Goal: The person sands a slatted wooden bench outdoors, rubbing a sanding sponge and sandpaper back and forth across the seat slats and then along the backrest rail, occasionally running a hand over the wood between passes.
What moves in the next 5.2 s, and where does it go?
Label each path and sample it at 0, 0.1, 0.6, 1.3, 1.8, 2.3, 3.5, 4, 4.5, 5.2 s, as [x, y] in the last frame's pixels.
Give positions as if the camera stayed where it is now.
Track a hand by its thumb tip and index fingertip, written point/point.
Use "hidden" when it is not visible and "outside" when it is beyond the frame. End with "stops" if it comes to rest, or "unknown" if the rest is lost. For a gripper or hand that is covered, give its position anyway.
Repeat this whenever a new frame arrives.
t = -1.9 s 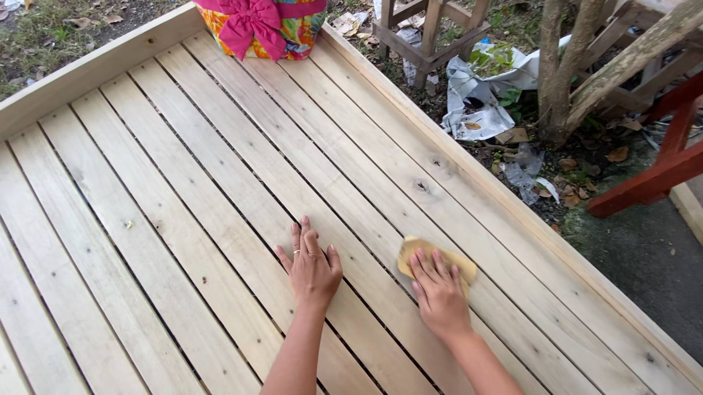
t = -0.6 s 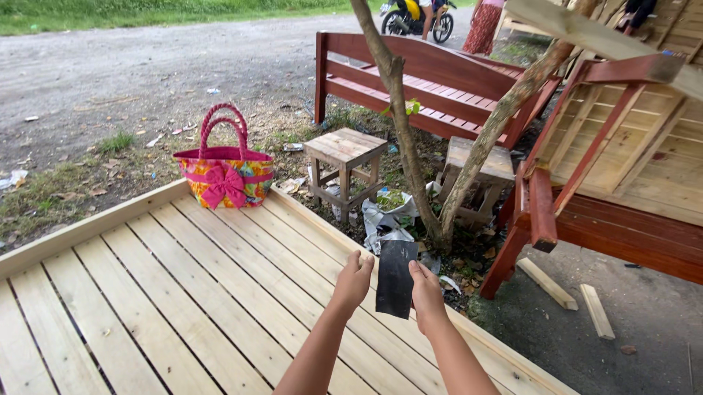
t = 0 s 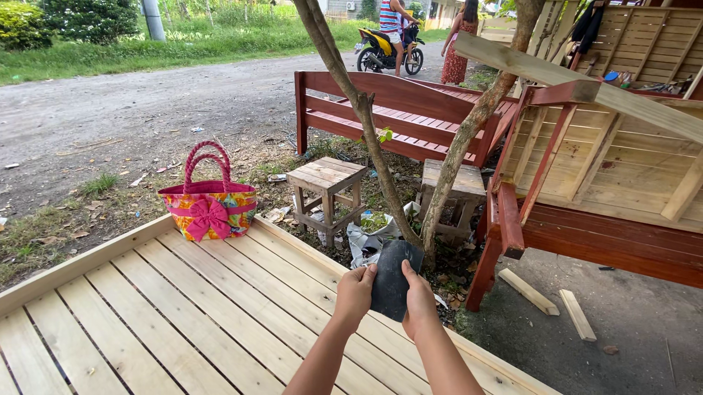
sandpaper sheet, black with tan backing: [393, 280] [393, 281] [395, 288] [369, 382] [310, 329] [322, 350] [338, 319] [355, 329] [348, 331] [331, 340]
left hand: [374, 264]/[378, 277] [373, 263]/[384, 275] [365, 282]/[370, 294] [279, 375]/[265, 351] [281, 374]/[264, 349] [281, 376]/[262, 351] [320, 335]/[319, 340] [309, 359]/[298, 345] [304, 363]/[292, 341] [305, 364]/[293, 342]
right hand: [407, 263]/[393, 264] [409, 265]/[395, 265] [414, 276]/[394, 277] outside/[364, 367] [309, 347]/[307, 323] [326, 369]/[320, 346] [354, 338]/[349, 307] [344, 343]/[348, 347] [342, 349]/[348, 354] [327, 350]/[333, 344]

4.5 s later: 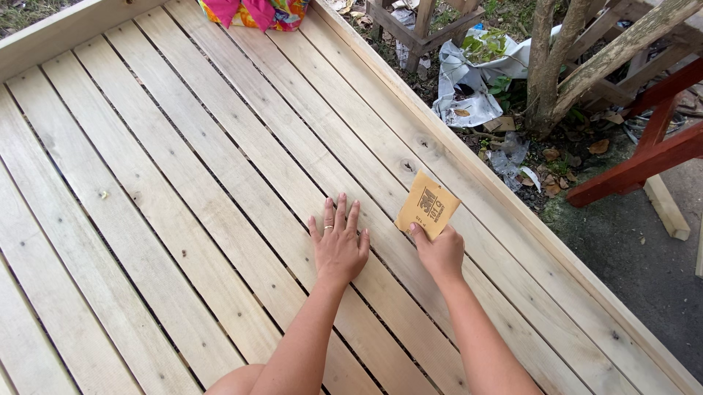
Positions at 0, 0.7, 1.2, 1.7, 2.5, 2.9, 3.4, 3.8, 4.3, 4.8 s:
sandpaper sheet, black with tan backing: [427, 206] [402, 210] [392, 206] [399, 213] [401, 215] [400, 219] [405, 221] [405, 217] [392, 215] [386, 210]
right hand: [414, 226]/[419, 231] [395, 222]/[404, 216] [394, 220]/[403, 218] [394, 221]/[402, 218] [397, 224]/[405, 217] [400, 228]/[409, 228] [404, 231]/[413, 232] [402, 230]/[410, 226] [403, 232]/[412, 234] [397, 228]/[403, 223]

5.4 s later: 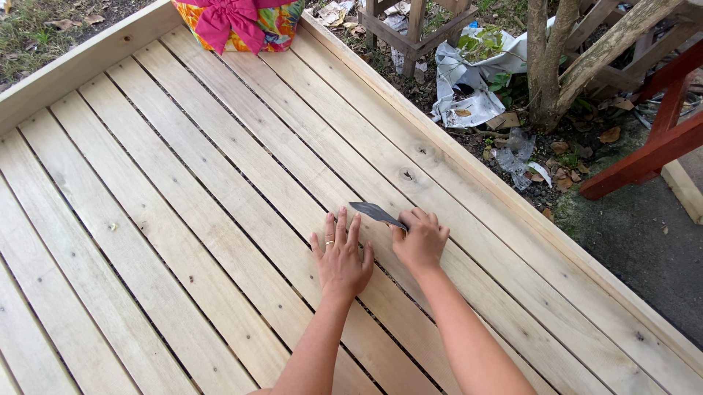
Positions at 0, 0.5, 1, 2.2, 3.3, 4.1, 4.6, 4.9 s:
sandpaper sheet, black with tan backing: [378, 215] [460, 229] [393, 210] [397, 197] [453, 329] [424, 278] [410, 177] [437, 235]
left hand: [368, 244]/[355, 214] [367, 245]/[355, 213] [363, 246]/[345, 214] [354, 246]/[340, 218] stops
right hand: [395, 228]/[401, 226] [449, 250]/[458, 238] [379, 215]/[390, 187] [384, 204]/[399, 173] [435, 331]/[452, 293] [410, 289]/[426, 252] [393, 178]/[414, 149] [419, 246]/[441, 213]

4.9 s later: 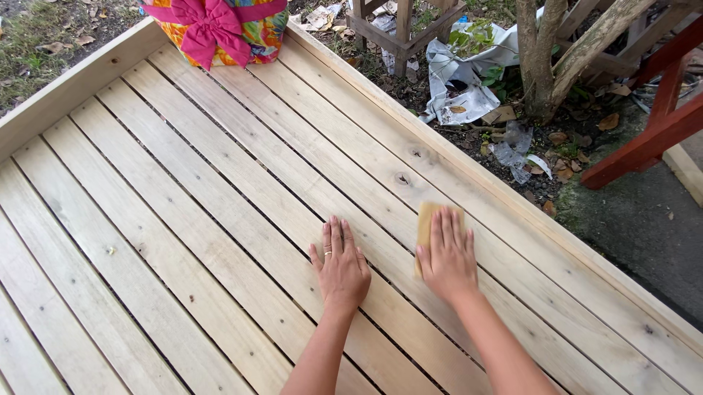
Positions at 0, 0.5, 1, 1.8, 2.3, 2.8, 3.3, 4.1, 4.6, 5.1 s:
sandpaper sheet, black with tan backing: [437, 235] [400, 199] [414, 278] [534, 204] [572, 181] [390, 363] [393, 348] [445, 273] [573, 254] [644, 285]
left hand: [356, 250]/[341, 222] [357, 256]/[342, 225] [358, 241]/[350, 216] [471, 160]/[462, 149] [560, 137]/[552, 132] [434, 246]/[430, 235] [389, 291]/[379, 287] [421, 207]/[434, 209] [525, 132]/[525, 141] [535, 145]/[536, 156]
right hand: [420, 247]/[440, 213] [380, 207]/[402, 174] [399, 296]/[412, 256] [566, 163]/[544, 136] [598, 161]/[573, 139] [499, 215]/[492, 198] [451, 244]/[444, 232] [464, 230]/[445, 234] [593, 166]/[553, 166] [611, 203]/[573, 185]

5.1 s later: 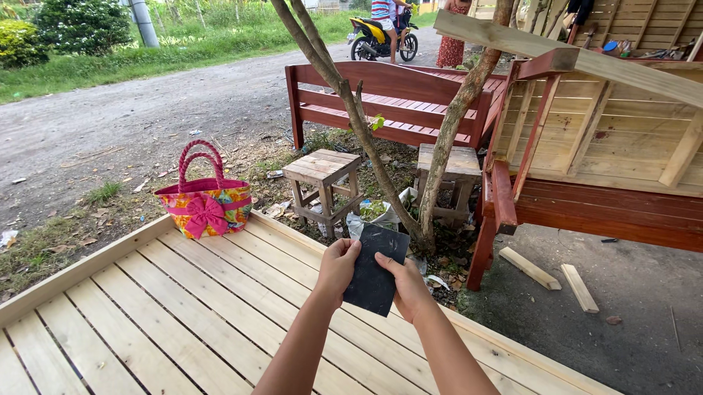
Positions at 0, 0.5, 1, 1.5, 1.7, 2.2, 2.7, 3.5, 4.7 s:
sandpaper sheet, black with tan backing: [376, 269] [384, 292] [342, 333] [369, 353] [380, 369] [331, 288] [331, 343] [332, 358] [270, 307]
left hand: [358, 242]/[363, 248] [321, 285]/[311, 282] [295, 355]/[276, 333] [293, 348]/[272, 330] [294, 346]/[268, 330] [294, 348]/[273, 330] [294, 348]/[273, 331] [284, 347]/[274, 331] [268, 361]/[254, 343]
right hand: [380, 254]/[373, 254] [390, 304]/[388, 289] [348, 358]/[339, 330] [379, 380]/[364, 348] [384, 394]/[375, 358] [325, 305]/[325, 288] [337, 371]/[328, 340] [340, 386]/[330, 353] [266, 330]/[262, 312]

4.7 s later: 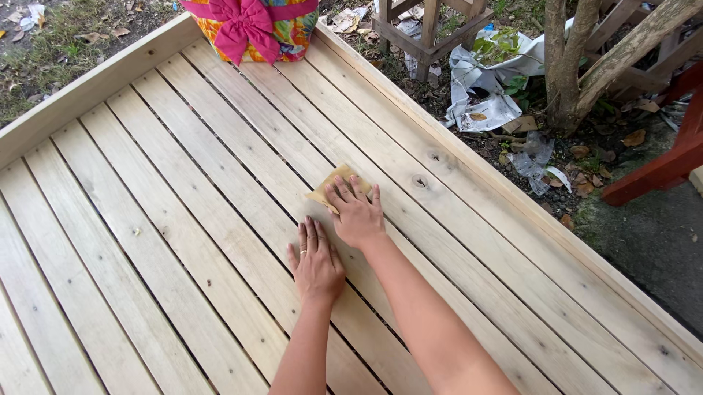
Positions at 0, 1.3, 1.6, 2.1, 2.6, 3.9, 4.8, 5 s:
sandpaper sheet, black with tan backing: [339, 190] [455, 313] [388, 183] [452, 307] [406, 156] [644, 196] [635, 227] [565, 200]
left hand: [330, 247]/[315, 221] [329, 245]/[313, 220] [327, 252]/[311, 225] [328, 247]/[311, 221] [326, 251]/[309, 225] [561, 158]/[554, 168] [598, 241]/[592, 211] [517, 181]/[536, 166]
right hand: [330, 210]/[326, 184] [445, 338]/[444, 296] [377, 202]/[382, 173] [440, 328]/[440, 284] [390, 171]/[396, 146] outside/[662, 209] [687, 258]/[637, 246] [674, 241]/[641, 219]

